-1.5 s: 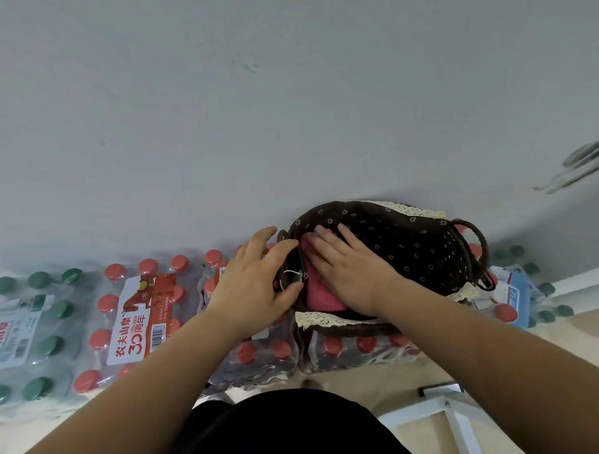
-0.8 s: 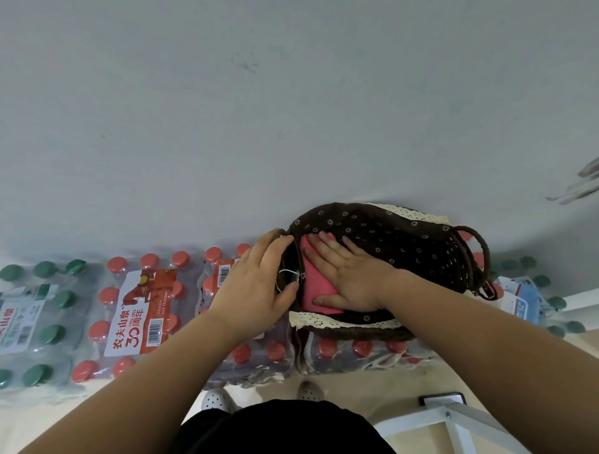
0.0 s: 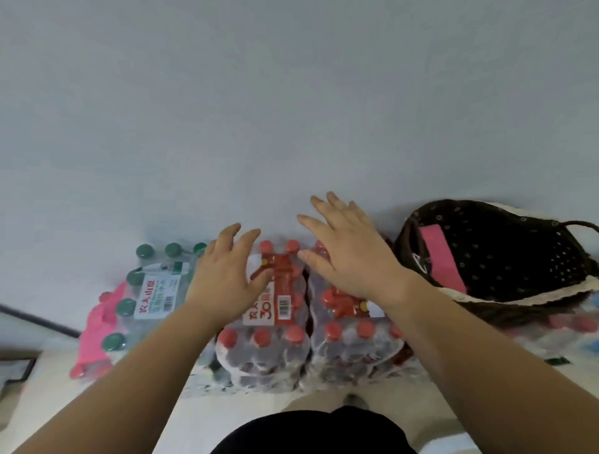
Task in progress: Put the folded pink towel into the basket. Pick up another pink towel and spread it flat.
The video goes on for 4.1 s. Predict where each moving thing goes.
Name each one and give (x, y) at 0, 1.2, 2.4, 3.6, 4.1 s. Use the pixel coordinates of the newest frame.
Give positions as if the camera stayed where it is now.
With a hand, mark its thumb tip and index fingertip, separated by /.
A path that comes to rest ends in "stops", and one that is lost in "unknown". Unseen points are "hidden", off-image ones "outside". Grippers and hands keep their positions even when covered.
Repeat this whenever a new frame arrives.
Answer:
pink microfiber towel: (98, 332) (98, 332) (17, 332) outside outside
left hand: (270, 269)/(255, 231) (43, 342)/(49, 311) (5, 314)/(26, 315) outside outside
right hand: (301, 247)/(302, 214) (53, 338)/(76, 305) (16, 314)/outside (48, 436)/outside outside

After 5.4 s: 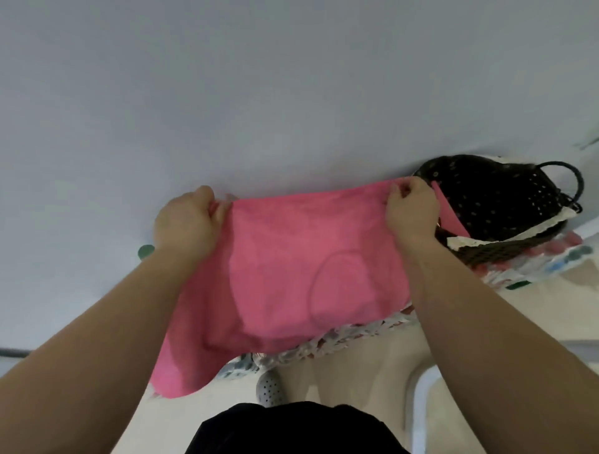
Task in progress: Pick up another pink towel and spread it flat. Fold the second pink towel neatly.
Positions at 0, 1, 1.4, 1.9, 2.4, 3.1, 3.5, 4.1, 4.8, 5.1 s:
pink microfiber towel: (295, 271) (287, 270) (304, 262) (291, 267) (264, 277) (254, 277) (249, 281) (228, 284) (270, 274) (290, 262)
left hand: (223, 202)/(208, 211) (244, 258)/(227, 239) (165, 315)/(166, 325) (125, 290)/(129, 299) (131, 283)/(128, 285) (148, 303)/(139, 310) (124, 318)/(124, 316) (89, 363)/(84, 365) (234, 330)/(226, 305) (333, 305)/(329, 284)
right hand: (396, 187)/(399, 182) (299, 240)/(313, 205) (229, 305)/(220, 262) (229, 297)/(226, 252) (216, 288)/(221, 251) (138, 268)/(143, 256) (128, 254)/(140, 251) (92, 271)/(97, 276) (211, 239)/(207, 207) (299, 227)/(295, 200)

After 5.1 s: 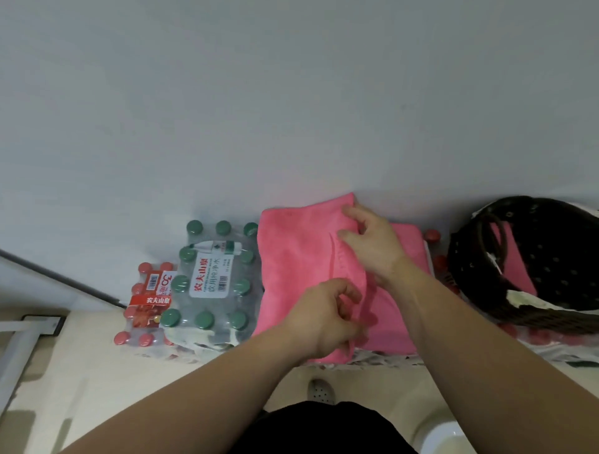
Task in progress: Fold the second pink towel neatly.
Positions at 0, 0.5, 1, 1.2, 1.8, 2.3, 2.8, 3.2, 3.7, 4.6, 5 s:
pink microfiber towel: (323, 271) (348, 274) (363, 278) (367, 288) (367, 282) (315, 280) (228, 276) (216, 282) (231, 276) (236, 277) (233, 281)
left hand: (357, 328)/(358, 305) (371, 321)/(377, 298) (407, 312)/(414, 303) (344, 294)/(346, 291) (298, 328)/(299, 328) (240, 327)/(246, 310) (130, 327)/(136, 318) (144, 303)/(135, 287) (238, 335)/(235, 297) (273, 341)/(265, 336) (262, 341)/(261, 339)
right hand: (341, 237)/(343, 209) (368, 251)/(362, 219) (388, 261)/(398, 230) (354, 256)/(358, 226) (297, 249)/(308, 229) (245, 239)/(261, 212) (135, 256)/(165, 219) (200, 245)/(228, 218) (273, 256)/(300, 229) (261, 250)/(270, 232) (259, 240)/(270, 219)

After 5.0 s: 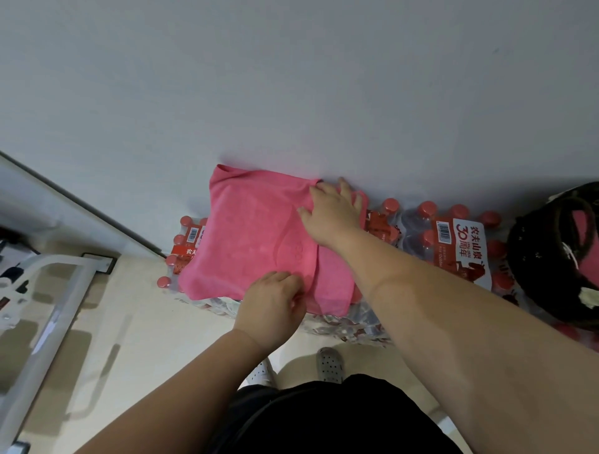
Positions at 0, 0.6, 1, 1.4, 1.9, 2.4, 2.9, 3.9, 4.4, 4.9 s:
pink microfiber towel: (271, 241) (285, 243) (292, 242) (294, 247) (291, 260) (299, 273) (300, 278) (221, 402) (207, 436) (239, 366)
left hand: (296, 303)/(294, 300) (322, 315)/(326, 313) (348, 310)/(343, 310) (279, 247)/(268, 218) (273, 296)/(258, 271) (248, 234)/(241, 214) (242, 246)/(234, 255) (135, 353)/(109, 359) (111, 381)/(72, 374) (144, 301)/(154, 295)
right hand: (301, 203)/(313, 183) (351, 245)/(355, 212) (355, 236)/(361, 199) (307, 226)/(327, 194) (305, 269)/(327, 227) (348, 227)/(350, 221) (352, 225)/(355, 224) (353, 385)/(347, 386) (342, 421)/(337, 430) (351, 348)/(343, 336)

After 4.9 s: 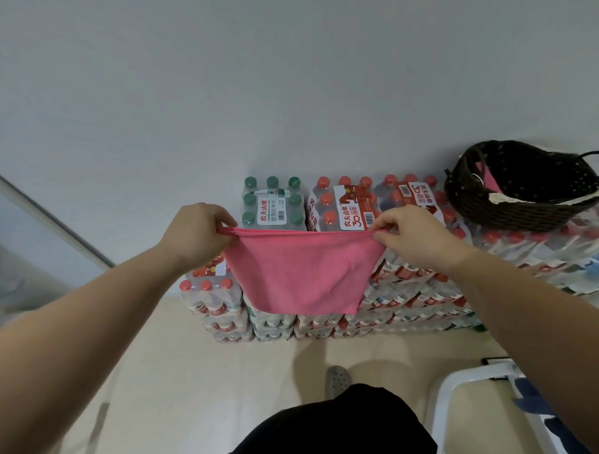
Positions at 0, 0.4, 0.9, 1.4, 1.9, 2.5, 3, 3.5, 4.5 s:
pink microfiber towel: (302, 270) (321, 234) (321, 226) (319, 202) (321, 200) (320, 215) (321, 214) (312, 200) (312, 200)
left hand: (228, 235)/(235, 230) (256, 205)/(265, 203) (270, 196)/(270, 195) (267, 157)/(269, 156) (269, 170)/(270, 165) (268, 229)/(272, 224) (305, 205)/(293, 192) (307, 209)/(287, 187) (290, 200)/(278, 181)
right hand: (375, 232)/(367, 230) (379, 201)/(375, 205) (366, 190)/(361, 193) (359, 154)/(356, 154) (370, 168)/(372, 164) (369, 230)/(369, 227) (337, 199)/(341, 185) (325, 207)/(338, 186) (303, 199)/(312, 176)

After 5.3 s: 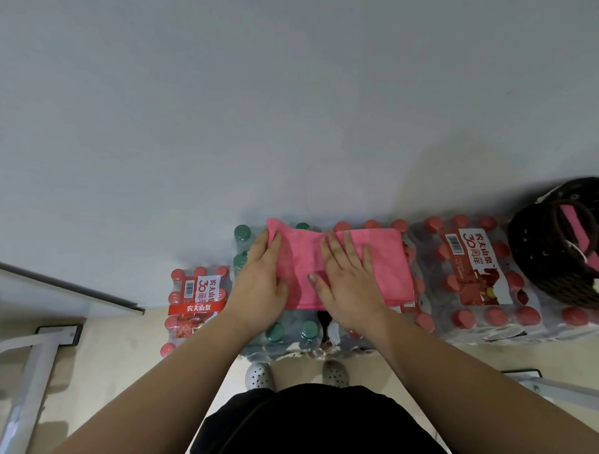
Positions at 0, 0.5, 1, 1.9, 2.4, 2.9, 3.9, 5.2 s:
pink microfiber towel: (328, 267) (387, 263) (388, 267) (385, 269) (375, 265) (366, 267) (366, 259) (382, 260)
left hand: (278, 278)/(277, 228) (376, 263)/(389, 212) (379, 276)/(385, 257) (398, 279)/(360, 228) (395, 287)/(360, 233) (364, 264)/(335, 247) (361, 248)/(356, 227) (403, 321)/(392, 273)
right hand: (310, 270)/(323, 235) (421, 252)/(402, 234) (394, 262)/(389, 247) (403, 245)/(393, 228) (377, 263)/(378, 227) (372, 265)/(377, 227) (377, 320)/(361, 273) (401, 298)/(400, 248)

